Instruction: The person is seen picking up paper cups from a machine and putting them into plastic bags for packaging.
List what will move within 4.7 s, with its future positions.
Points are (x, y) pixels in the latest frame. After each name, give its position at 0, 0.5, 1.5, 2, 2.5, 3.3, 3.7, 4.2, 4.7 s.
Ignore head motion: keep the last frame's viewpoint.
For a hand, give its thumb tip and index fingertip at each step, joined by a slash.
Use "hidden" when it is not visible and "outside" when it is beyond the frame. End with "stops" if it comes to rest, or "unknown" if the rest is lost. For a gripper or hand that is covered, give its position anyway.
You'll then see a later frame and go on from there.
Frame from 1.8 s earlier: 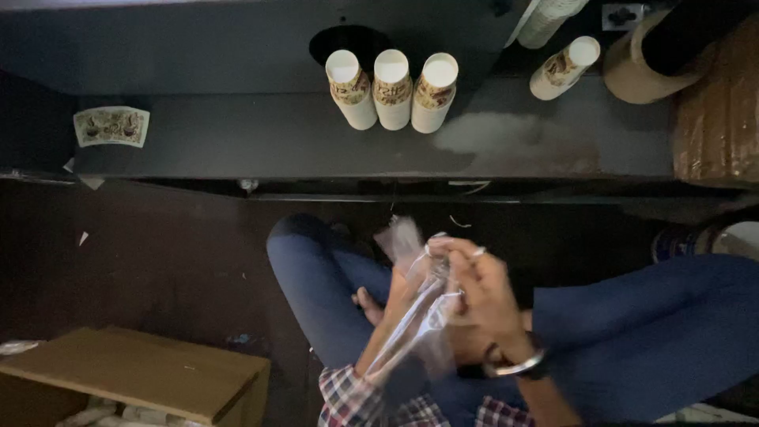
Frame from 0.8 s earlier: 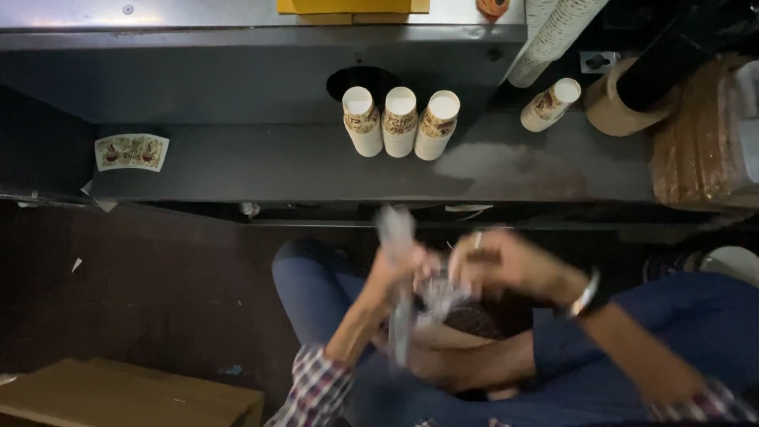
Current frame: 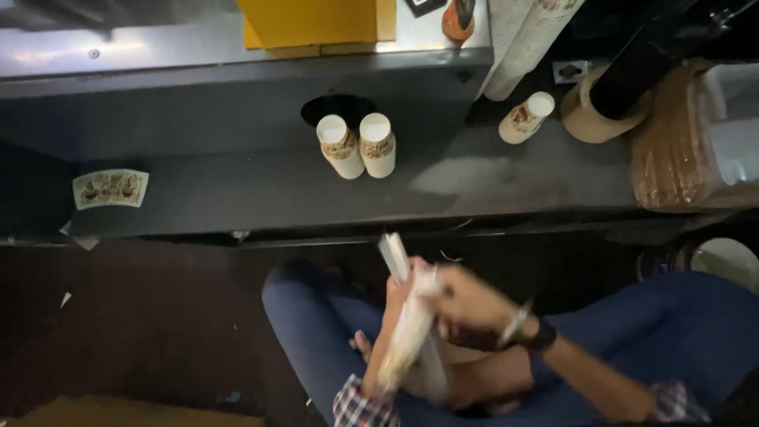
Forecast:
bundle of clear plastic bags: (410, 302) (386, 343) (401, 281) (396, 265) (402, 289) (411, 328) (419, 301) (419, 288) (419, 288)
clear plastic bag: (413, 326) (421, 351) hidden hidden hidden hidden hidden hidden hidden
short stack of paper cups: (408, 332) (421, 369) hidden hidden hidden hidden hidden hidden hidden
long stack of paper cups: hidden hidden hidden hidden hidden (518, 284) (494, 162) (429, 101) (421, 86)
left hand: (418, 268)/(423, 266) (411, 329)/(415, 323) (403, 258)/(413, 261) (405, 257)/(414, 259) (412, 264)/(419, 266) (417, 288)/(444, 299) (422, 251)/(456, 268) (409, 241)/(419, 242) (410, 241)/(422, 240)
right hand: (421, 298)/(419, 294) (452, 294)/(440, 282) (683, 129)/(722, 67) unknown

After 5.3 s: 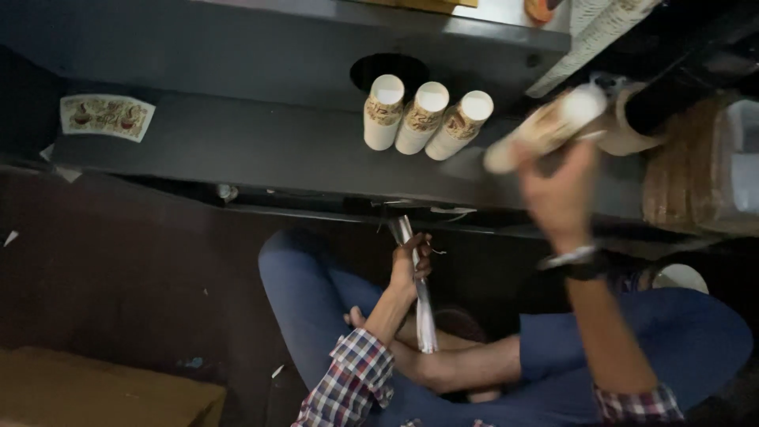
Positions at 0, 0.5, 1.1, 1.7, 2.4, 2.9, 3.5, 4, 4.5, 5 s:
short stack of paper cups: (564, 123) (558, 124) (490, 151) (489, 140) stops
long stack of paper cups: (546, 128) (668, 89) (531, 122) (550, 106) (611, 127) hidden hidden hidden hidden hidden
long stack of paper cups: (589, 47) (589, 47) (589, 47) (589, 47) (589, 47) (590, 52) (570, 145) (585, 111) (611, 107) (695, 113)
right hand: (507, 151)/(546, 126) (597, 111)/(642, 90) (496, 151)/(528, 103) (509, 139)/(549, 85) (573, 146)/(611, 115) (609, 39)/(648, 27) (525, 178)/(547, 141) (536, 157)/(559, 126) (547, 150)/(579, 98) (620, 145)/(676, 94)

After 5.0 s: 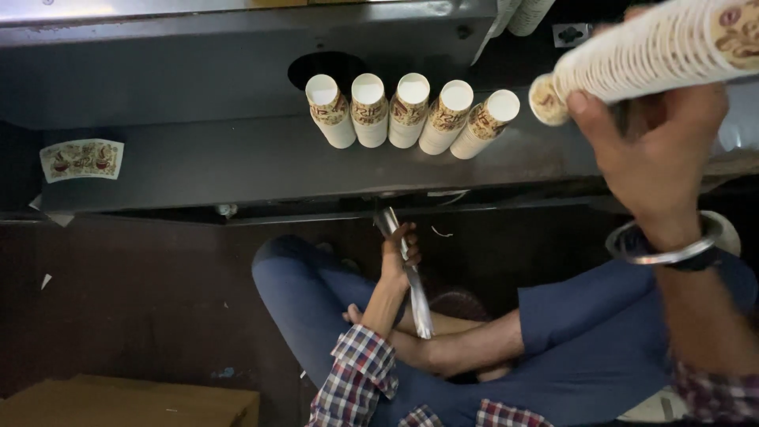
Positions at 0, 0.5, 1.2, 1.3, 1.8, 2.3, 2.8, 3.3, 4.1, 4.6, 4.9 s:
bundle of clear plastic bags: (410, 273) (409, 276) (412, 267) (412, 267) (415, 272) (480, 251) (460, 261) (459, 248) (456, 345) (515, 194) (499, 206)
clear plastic bag: hidden hidden hidden hidden hidden hidden (490, 229) (479, 247) (466, 335) (554, 166) (562, 144)
long stack of paper cups: (646, 53) (539, 131) (588, 94) (650, 73) (538, 79) (550, 72) stops
left hand: (404, 226)/(411, 228) (404, 230)/(410, 230) (393, 217)/(424, 220) (402, 222)/(423, 219) (437, 241)/(438, 233) (474, 260)/(473, 208) (479, 242)/(472, 246) (490, 241)/(491, 238) (455, 338)/(457, 322) (525, 133)/(532, 137) (501, 147)/(504, 154)
right hand: (566, 105)/(614, 37) (512, 154)/(541, 108) (554, 126)/(600, 75) (591, 108)/(652, 55) (535, 95)/(577, 40) (486, 257)/(485, 246) (509, 236)/(504, 238) (509, 230)/(496, 217) (466, 345)/(451, 337) (580, 78)/(574, 75) (519, 145)/(531, 115)

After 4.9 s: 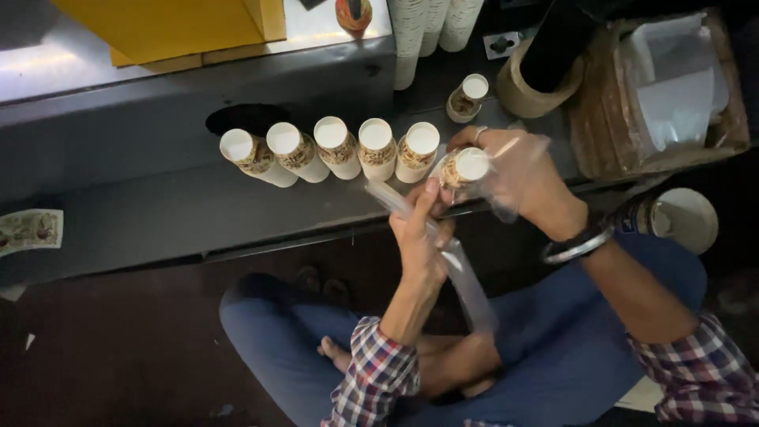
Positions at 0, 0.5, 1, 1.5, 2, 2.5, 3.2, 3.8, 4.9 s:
bundle of clear plastic bags: (439, 243) (437, 247) (430, 255) (410, 288) (387, 346) (379, 345) (425, 293) (407, 280) (429, 313)
clear plastic bag: (492, 172) (473, 170) (459, 185) (407, 310) (419, 354) (456, 295) hidden hidden hidden
clear plastic bag: hidden hidden hidden hidden hidden hidden hidden (445, 323) (427, 355)
short stack of paper cups: (460, 172) (460, 171) (458, 187) (403, 313) (417, 368) (455, 294) hidden hidden hidden
left hand: (430, 183)/(438, 186) (425, 179)/(428, 183) (427, 200)/(431, 207) (430, 254)/(427, 255) (416, 327)/(420, 315) (365, 297)/(403, 301) (431, 302)/(403, 260) (422, 286)/(426, 292) (439, 339)/(441, 338)
right hand: (447, 179)/(457, 145) (472, 180)/(465, 146) (450, 195)/(457, 159) (443, 288)/(433, 295) (456, 279)/(439, 277) (468, 280)/(461, 253) (423, 308)/(426, 284) (453, 288)/(448, 297) (451, 342)/(438, 329)

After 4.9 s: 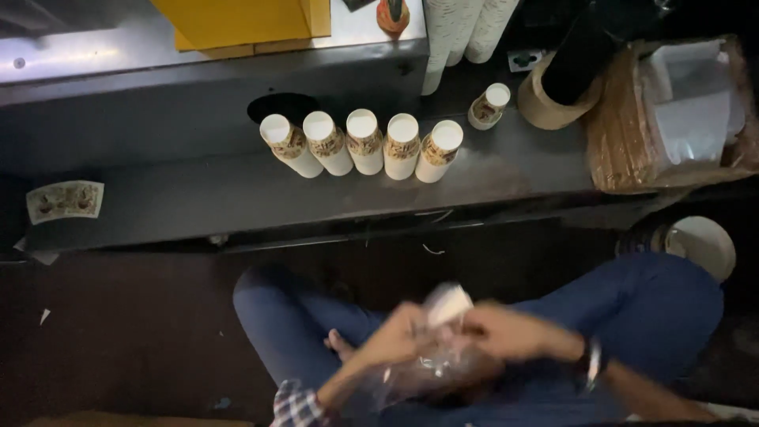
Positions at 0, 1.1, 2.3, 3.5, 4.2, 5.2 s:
bundle of clear plastic bags: (436, 314) (411, 330) (395, 299) (380, 308) (380, 219) (387, 335)
clear plastic bag: (433, 356) (427, 370) hidden hidden hidden hidden
clear plastic bag: hidden hidden hidden (393, 319) (432, 180) (420, 347)
short stack of paper cups: (401, 147) (401, 147) (401, 147) (401, 147) (401, 147) (422, 365)
short stack of paper cups: (438, 151) (426, 380) hidden hidden hidden hidden
left hand: (446, 340)/(447, 340) (433, 328)/(435, 324) (399, 301)/(402, 299) (408, 293)/(409, 299) (379, 175)/(395, 171) (414, 328)/(420, 303)
right hand: (458, 344)/(444, 331) (443, 339)/(434, 346) (395, 297)/(416, 254) (430, 290)/(432, 309) (416, 135)/(412, 120) (433, 294)/(424, 309)

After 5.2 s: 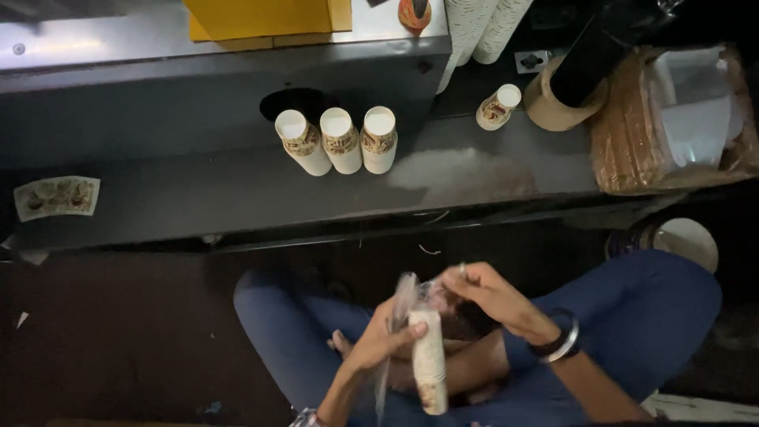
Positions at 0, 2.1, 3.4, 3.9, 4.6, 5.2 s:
bundle of clear plastic bags: (394, 332) (392, 296) stops
long stack of paper cups: (503, 30) hidden (426, 90) (504, 75) (453, 131) (500, 97)
left hand: (423, 325)/(427, 300) (396, 253)/(402, 257) stops

